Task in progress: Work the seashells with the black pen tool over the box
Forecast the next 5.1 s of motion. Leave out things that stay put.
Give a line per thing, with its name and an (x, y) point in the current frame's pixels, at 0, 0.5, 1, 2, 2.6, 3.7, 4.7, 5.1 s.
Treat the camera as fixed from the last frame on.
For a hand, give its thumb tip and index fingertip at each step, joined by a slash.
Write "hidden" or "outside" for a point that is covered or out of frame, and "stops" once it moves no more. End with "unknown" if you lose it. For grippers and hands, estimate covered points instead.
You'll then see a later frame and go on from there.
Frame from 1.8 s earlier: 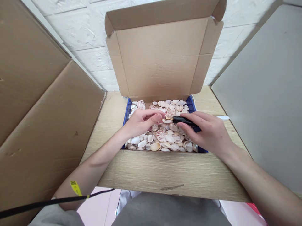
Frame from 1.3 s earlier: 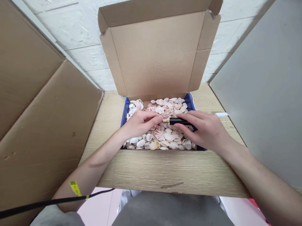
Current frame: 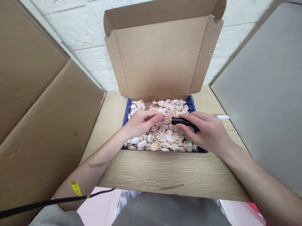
left hand: (165, 116)/(166, 119) (165, 116)/(165, 121) (165, 118)/(165, 124) (165, 119)/(165, 125) (165, 118)/(165, 125) (164, 115)/(166, 119) (165, 120)/(167, 109) (165, 121)/(167, 112)

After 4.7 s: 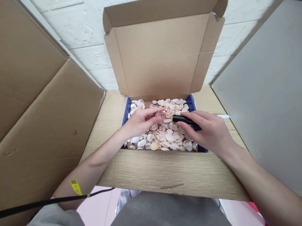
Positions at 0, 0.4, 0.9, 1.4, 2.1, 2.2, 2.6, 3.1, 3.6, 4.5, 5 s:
left hand: (165, 119)/(167, 108) (165, 120)/(167, 112) (165, 120)/(167, 113) (165, 122)/(166, 115) (164, 120)/(166, 113) stops
right hand: (179, 122)/(179, 117) (180, 121)/(178, 114) (179, 123)/(179, 116) (179, 123)/(179, 119) (179, 123)/(180, 115) (179, 123)/(180, 116) (179, 122)/(179, 115) (183, 118)/(181, 110) (179, 122)/(179, 115) stops

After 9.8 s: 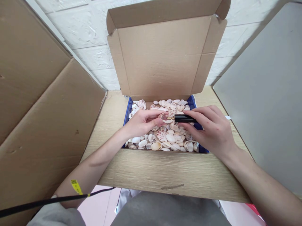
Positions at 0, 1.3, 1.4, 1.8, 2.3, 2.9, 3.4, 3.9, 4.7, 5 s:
right hand: (182, 122)/(183, 113) (179, 124)/(180, 120) stops

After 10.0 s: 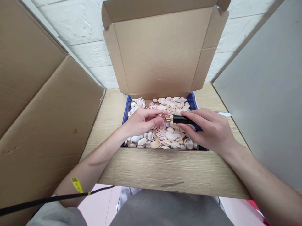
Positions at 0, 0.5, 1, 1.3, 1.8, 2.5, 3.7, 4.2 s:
black rotary pen tool: (183, 120) (183, 120) (183, 117) (183, 117) (183, 118) (183, 118) (184, 117) (179, 125)
left hand: (165, 120)/(168, 115) (165, 120)/(168, 114) (166, 121)/(169, 115) (166, 121)/(169, 115) (166, 121)/(168, 115) (166, 122)/(169, 117) (166, 123)/(167, 114) (167, 129)/(171, 117)

